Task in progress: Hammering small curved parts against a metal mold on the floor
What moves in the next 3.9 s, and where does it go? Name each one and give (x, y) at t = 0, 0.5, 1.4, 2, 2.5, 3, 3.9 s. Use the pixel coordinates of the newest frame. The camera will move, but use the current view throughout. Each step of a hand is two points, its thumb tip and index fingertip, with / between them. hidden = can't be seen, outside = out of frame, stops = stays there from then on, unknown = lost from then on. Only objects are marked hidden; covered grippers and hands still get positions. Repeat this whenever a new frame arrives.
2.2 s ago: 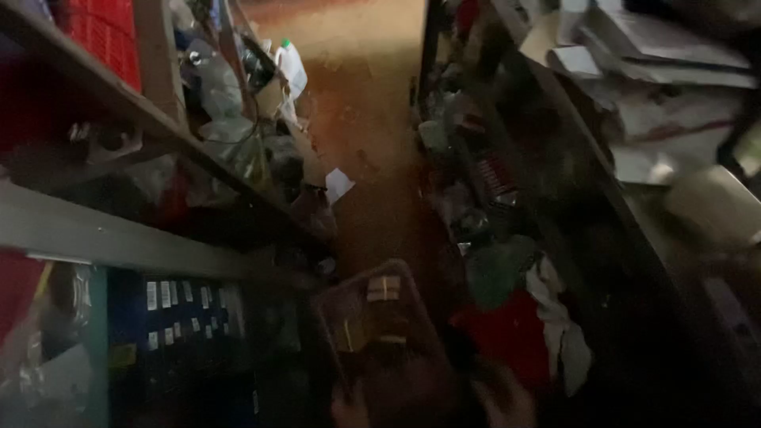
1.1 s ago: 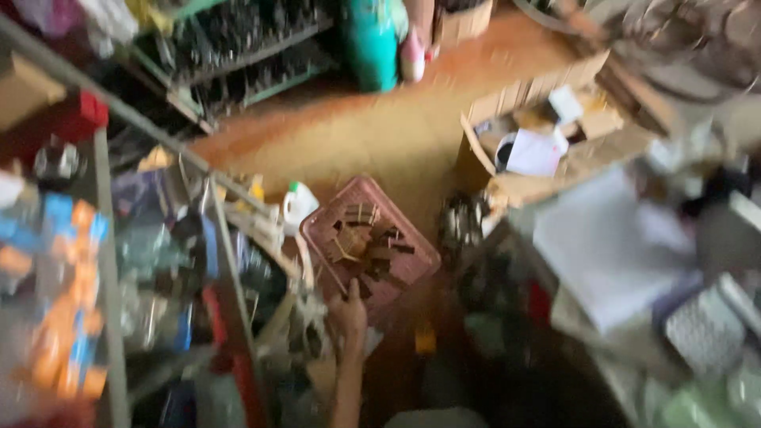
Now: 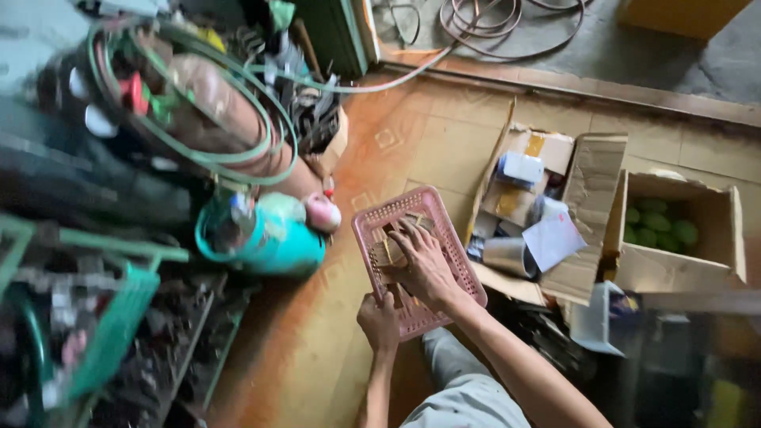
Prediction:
pink plastic basket: (416, 262) (414, 111) outside outside outside outside outside
banded bundle of tan curved pads: (386, 254) (397, 95) outside outside outside outside outside
left hand: (388, 293)/(388, 299) (385, 121)/(385, 128) outside outside outside outside outside
right hand: (387, 275)/(392, 230) (400, 90)/(406, 66) (494, 134)/(489, 134) (589, 127)/(586, 126) outside outside outside

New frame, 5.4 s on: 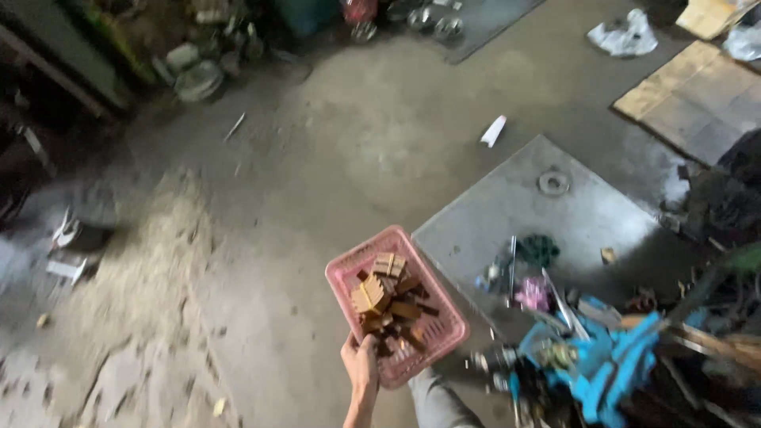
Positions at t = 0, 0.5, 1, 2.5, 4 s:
pink plastic basket: (396, 306) (379, 122) (398, 24) outside outside
banded bundle of tan curved pads: (370, 295) (363, 114) (387, 15) outside outside
thick bundle of dark pads: (389, 265) (381, 96) (407, 6) outside outside
yellow rubber band: (390, 264) (382, 95) (408, 6) outside outside
left hand: (370, 341)/(374, 329) (356, 138)/(360, 137) (376, 27)/(378, 31) outside outside

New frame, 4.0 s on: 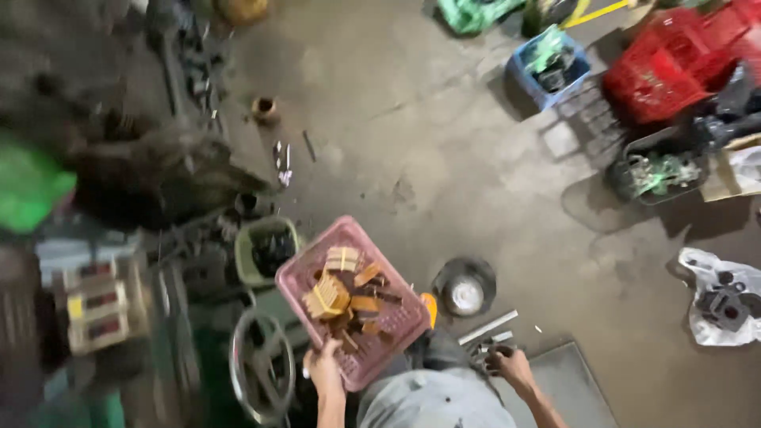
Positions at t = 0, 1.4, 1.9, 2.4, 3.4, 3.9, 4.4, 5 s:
pink plastic basket: (353, 302) (399, 248) (441, 232) (475, 218) (456, 209) (465, 227) (459, 219) (494, 197)
domed metal mold: (466, 291) (466, 291) (466, 291) (466, 291) (534, 277) (541, 279) (534, 281) (521, 271)
black round mat: (445, 278) (445, 278) (445, 278) (445, 278) (528, 253) (539, 250) (535, 251) (544, 255)
banded bundle of tan curved pads: (326, 297) (381, 228) (426, 212) (464, 198) (447, 195) (460, 212) (451, 204) (497, 196)
thick bundle of dark pads: (342, 259) (408, 228) (450, 220) (486, 212) (466, 202) (479, 221) (470, 212) hidden
yellow rubber band: (342, 258) (421, 227) (462, 220) (497, 214) (473, 205) (485, 223) (476, 214) hidden
left hand: (332, 343)/(333, 342) (360, 247)/(360, 245) unknown
right hand: (493, 349)/(488, 356) (393, 360)/(404, 369) unknown

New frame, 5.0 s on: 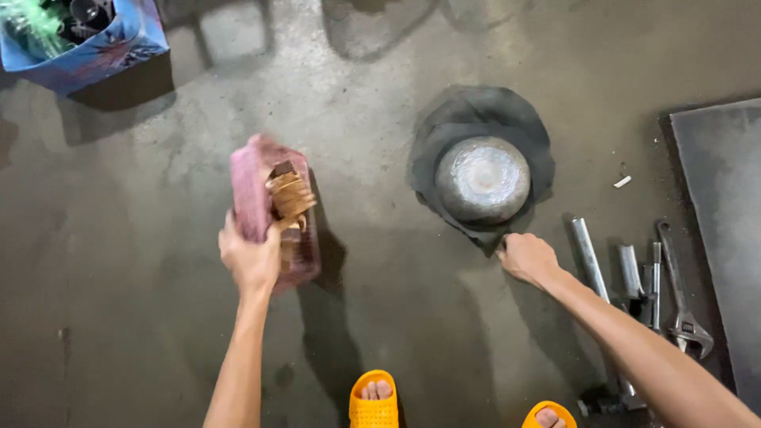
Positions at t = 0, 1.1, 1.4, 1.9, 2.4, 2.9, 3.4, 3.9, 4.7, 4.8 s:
pink plastic basket: (276, 214) (297, 102) (321, 104) stops
black round mat: (458, 122) (477, 114) stops
banded bundle of tan curved pads: (290, 195) (330, 223) (335, 227) (360, 116) (358, 95) stops
thick bundle of dark pads: hidden (322, 177) (323, 178) (285, 105) (312, 90) stops
loose orange curved pads: hidden (347, 199) (347, 199) (347, 199) (357, 209) (324, 216) (328, 231) (389, 228) (354, 139) (350, 128)
loose orange curved pads: hidden hidden hidden (294, 222) (310, 229) (315, 235) (319, 260) (315, 258) (298, 146) (295, 130)
yellow rubber band: hidden hidden hidden (285, 105) (311, 87) stops
left hand: (278, 232)/(237, 209) (298, 128)/(285, 143) (335, 198)/(316, 170) (290, 104)/(278, 112) (300, 231)/(299, 216) (317, 252)/(310, 241) (314, 267)/(319, 260) (325, 270)/(325, 257) (301, 158)/(280, 130) (287, 192)/(271, 175)
right hand: (503, 252)/(509, 254) (359, 254)/(366, 218) (343, 249)/(335, 205) (343, 119)/(369, 113) (361, 213)/(365, 196) (329, 213)/(328, 198) (326, 233)/(330, 222) (376, 224)/(386, 219) (367, 138)/(394, 112) (393, 168)/(413, 151)

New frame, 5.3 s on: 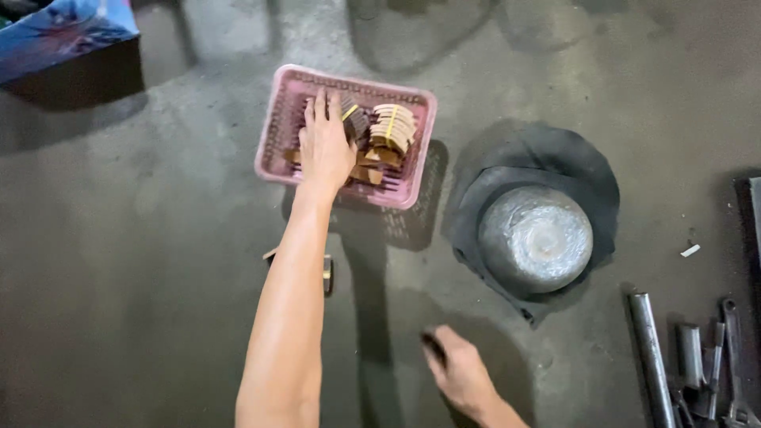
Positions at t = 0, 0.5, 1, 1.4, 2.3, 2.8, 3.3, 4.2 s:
thick bundle of dark pads: (352, 118) (308, 161) (415, 314) (357, 277) stops
thin bundle of dark pads: (325, 275) (325, 275) (325, 275) (322, 259) (418, 334) (423, 323) (372, 321) (218, 363)
yellow rubber band: (310, 276) (310, 276) (310, 276) (326, 261) (377, 299) (421, 332) (382, 329) (563, 317)
yellow rubber band: (350, 113) (307, 161) (416, 318) hidden hidden hidden hidden hidden
left hand: (348, 145)/(332, 99) (326, 190)/(294, 151) (386, 337)/(359, 290) (337, 270)/(300, 257) (414, 365)/(409, 327) (409, 333)/(410, 321) (372, 328)/(362, 316) (233, 371)/(212, 362)
right hand: (430, 353)/(427, 339) (442, 338)/(439, 326) (404, 320)/(417, 296) (432, 332)/(448, 295) (423, 338)/(422, 317) (442, 317)/(442, 315) (435, 324)/(445, 324) (565, 321)/(567, 320)

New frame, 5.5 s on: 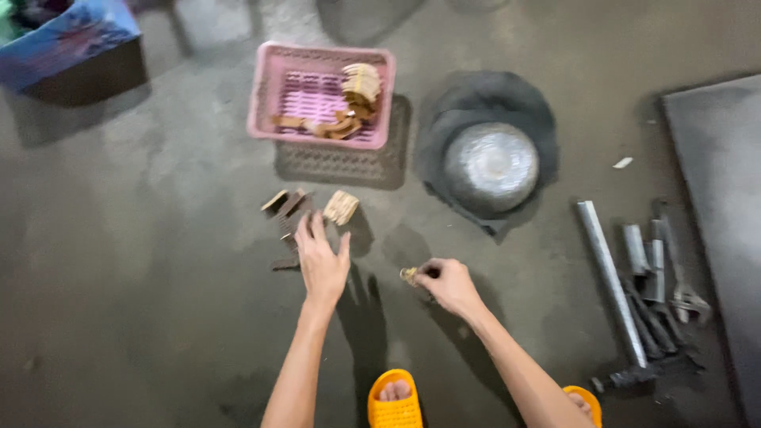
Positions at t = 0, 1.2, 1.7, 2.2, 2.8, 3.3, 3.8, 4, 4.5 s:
thick bundle of dark pads: (341, 208) (414, 234) (395, 238) (403, 236) (371, 250) (310, 264) (340, 260) (345, 256) (315, 240)
yellow rubber band: (410, 276) (604, 36) stops
yellow rubber band: hidden hidden hidden hidden (376, 261) (320, 268) (341, 264) (349, 262) (370, 258)
left hand: (349, 238)/(318, 215) (416, 265)/(405, 216) (404, 265)/(392, 228) (382, 234)/(388, 226) (364, 234)/(365, 225) (294, 252)/(301, 235) (327, 248)/(329, 232) (339, 247)/(342, 233) (291, 226)/(295, 224)
right hand: (418, 278)/(421, 273) (419, 261)/(415, 218) (398, 262)/(404, 225) (423, 231)/(429, 217) (439, 238)/(436, 230) (350, 247)/(362, 229) (354, 262)/(359, 265) (368, 262)/(370, 270) (404, 266)/(410, 265)

